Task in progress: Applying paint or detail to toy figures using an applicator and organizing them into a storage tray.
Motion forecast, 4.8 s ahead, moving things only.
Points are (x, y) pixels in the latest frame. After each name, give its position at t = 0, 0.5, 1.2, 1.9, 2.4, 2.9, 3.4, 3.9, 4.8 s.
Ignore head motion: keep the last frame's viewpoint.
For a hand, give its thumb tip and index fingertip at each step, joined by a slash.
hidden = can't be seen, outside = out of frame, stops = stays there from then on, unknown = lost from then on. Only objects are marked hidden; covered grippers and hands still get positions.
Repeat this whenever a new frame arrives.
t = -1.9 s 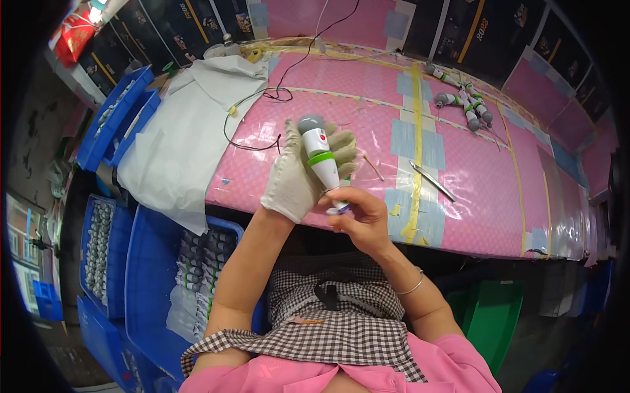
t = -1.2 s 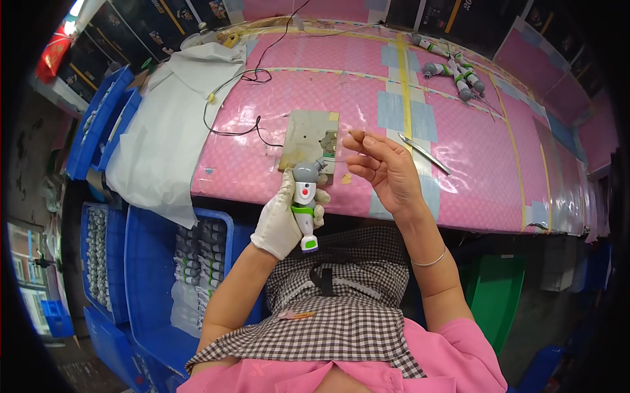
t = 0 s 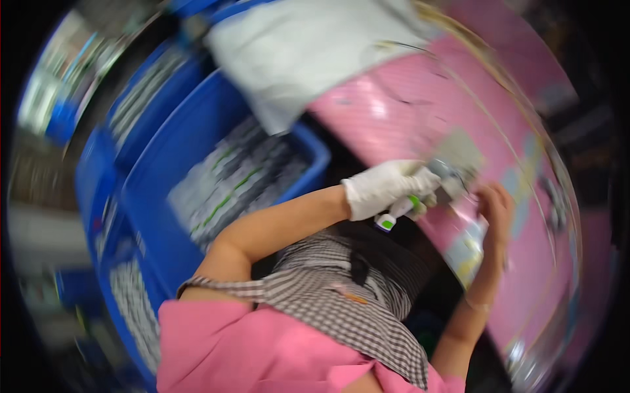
white, grey and green toy figure: (413, 196) (199, 179) hidden hidden hidden hidden hidden hidden hidden
white, grey and green toy figure: hidden hidden (556, 206) (518, 154) (475, 149) (460, 158) (446, 159) (446, 158) (451, 159)
thin applicator stick: (479, 190) (479, 190) (479, 190) (479, 190) (479, 190) (472, 182) (441, 171) stops
left hand: (432, 185)/(434, 187) (206, 184)/(209, 180) (207, 166)/(205, 152) (512, 156)/(507, 143) (461, 115)/(474, 117) (438, 148)/(427, 129) (423, 156)/(413, 143) stops
right hand: (483, 185)/(475, 190) (549, 232)/(550, 223) (554, 219)/(560, 216) (524, 146)/(518, 137) (464, 209)/(465, 178) (480, 187)/(484, 190) (440, 178)/(447, 170) (441, 178)/(443, 175) (440, 177)/(442, 174)

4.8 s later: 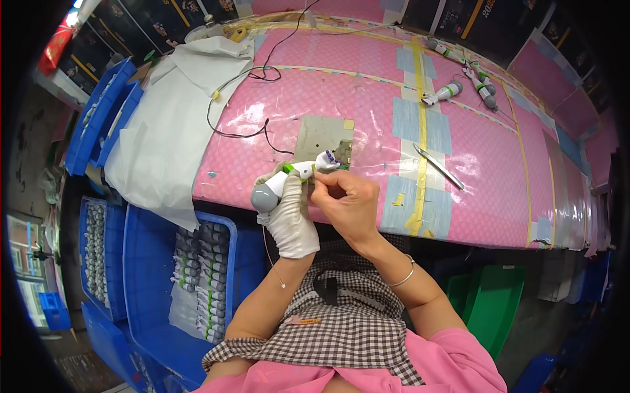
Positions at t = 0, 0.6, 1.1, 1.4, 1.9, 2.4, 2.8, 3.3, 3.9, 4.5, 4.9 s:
white, grey and green toy figure: (289, 174) (274, 148) (312, 199) (322, 224) (321, 197) (293, 209) (163, 296) (186, 284) hidden hidden hidden
white, grey and green toy figure: (445, 92) (445, 92) (445, 92) (445, 92) (445, 92) (445, 92) (453, 77) (461, 63) (284, 171) (331, 185) (337, 227)
thin applicator stick: (314, 174) (384, 132) hidden hidden hidden hidden hidden hidden hidden (391, 160) hidden
left hand: (293, 177)/(277, 173) (248, 142)/(257, 122) (286, 158)/(336, 159) (322, 197)/(340, 204) (320, 170)/(335, 176) (284, 180)/(302, 184) (171, 298)/(168, 289) (195, 297)/(190, 290) (251, 135)/(268, 125) (287, 137)/(329, 132) (305, 193)/(317, 177)
right hand: (318, 180)/(318, 175) (391, 132)/(392, 126) (365, 116)/(353, 115) (367, 141)/(356, 144) (355, 153)/(358, 169) (386, 127)/(381, 139) (444, 80)/(443, 76) (478, 82)/(465, 77) (310, 178)/(293, 164) (342, 227)/(340, 199) (343, 143)/(337, 140)

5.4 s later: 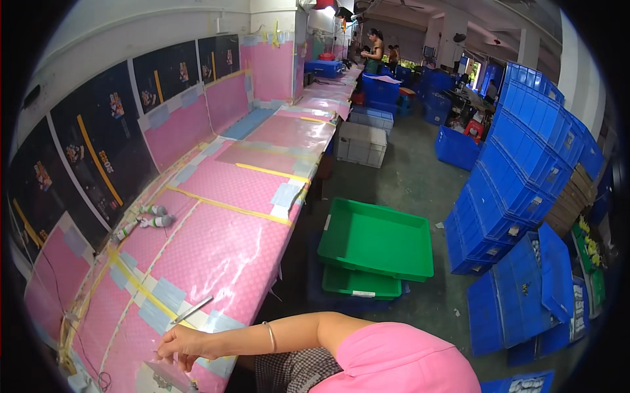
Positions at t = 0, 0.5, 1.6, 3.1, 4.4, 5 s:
white, grey and green toy figure: (156, 222) (156, 222) (156, 222) hidden (132, 303) (139, 369)
left hand: outside outside/(189, 392) outside/(172, 392) unknown
right hand: (161, 352)/(164, 358) (157, 362)/(160, 363) (168, 370)/(178, 374) (142, 225)/(142, 226) (168, 273)/(165, 294) (214, 387)/(170, 373)

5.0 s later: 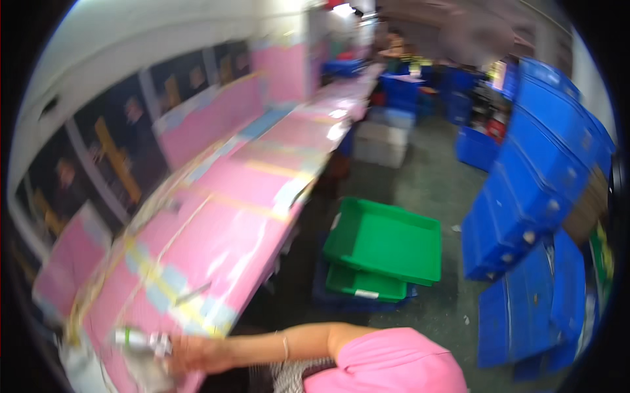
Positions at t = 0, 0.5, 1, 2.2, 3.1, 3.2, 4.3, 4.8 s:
white, grey and green toy figure: (138, 341) (136, 372) (168, 392) (166, 381) (147, 382) (150, 385) (144, 387) outside
thin applicator stick: hidden (158, 334) hidden hidden (170, 330) (160, 341) (161, 361) (169, 325)
left hand: (124, 335)/(122, 316) (132, 374)/(133, 360) (152, 392)/(163, 371) (160, 370)/(170, 365) (151, 387)/(150, 386) (155, 387)/(155, 388) (152, 390)/(148, 392) outside/(125, 387)
right hand: (189, 355)/(156, 339) (181, 364)/(172, 359) (145, 331)/(144, 336) (166, 346)/(171, 344) (174, 324)/(177, 315) (164, 343)/(166, 341) (166, 360)/(163, 360) (173, 321)/(172, 320)

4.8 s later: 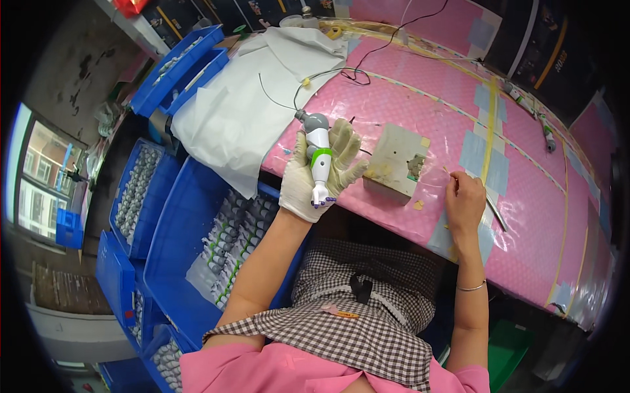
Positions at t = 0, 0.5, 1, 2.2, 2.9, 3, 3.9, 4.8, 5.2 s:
white, grey and green toy figure: (319, 157) (229, 205) (366, 169) (362, 187) (177, 230) (183, 254) (206, 267) hidden hidden
white, grey and green toy figure: (547, 134) (547, 134) (547, 134) (547, 134) hidden hidden (528, 81) (363, 152) (375, 172)
thin applicator stick: (448, 173) (463, 176) (433, 178) (388, 175) hidden hidden hidden (459, 165) (459, 165)
left hand: (299, 133)/(337, 121) (211, 193)/(226, 181) (376, 185)/(356, 169) (373, 201)/(348, 192) (155, 246)/(168, 233) (172, 255)/(177, 256) (210, 261)/(201, 262) (343, 131)/(358, 125) (351, 140)/(380, 140)
right hand: (454, 179)/(454, 176) (460, 177)/(459, 174) (437, 187)/(436, 178) (398, 189)/(400, 179) (544, 132)/(548, 127) (546, 130)/(552, 124) (529, 115)/(545, 76) (406, 198)/(384, 176) (379, 229)/(382, 205)

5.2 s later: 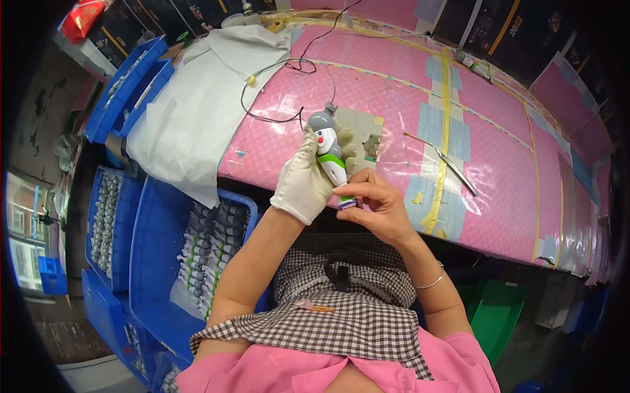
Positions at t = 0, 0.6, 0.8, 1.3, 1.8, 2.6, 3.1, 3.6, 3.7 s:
white, grey and green toy figure: (331, 159) (344, 216) (352, 225) (354, 229) (344, 189) (344, 186) (346, 185) (347, 190) (315, 196)
left hand: (301, 131)/(331, 127) (325, 179)/(362, 193) (335, 185)/(370, 201) (345, 192)/(370, 204) (347, 159)/(359, 165) (348, 158)/(361, 164) (349, 162)/(361, 164) (350, 168)/(363, 166) (314, 188)/(327, 167)
right hand: (345, 216)/(343, 192) (399, 133)/(389, 128) (404, 146)/(393, 143) (386, 159)/(385, 160) (387, 148)/(386, 162) (386, 156)/(389, 161) (381, 157)/(394, 161) (397, 144)/(414, 145) (390, 132)/(387, 120)

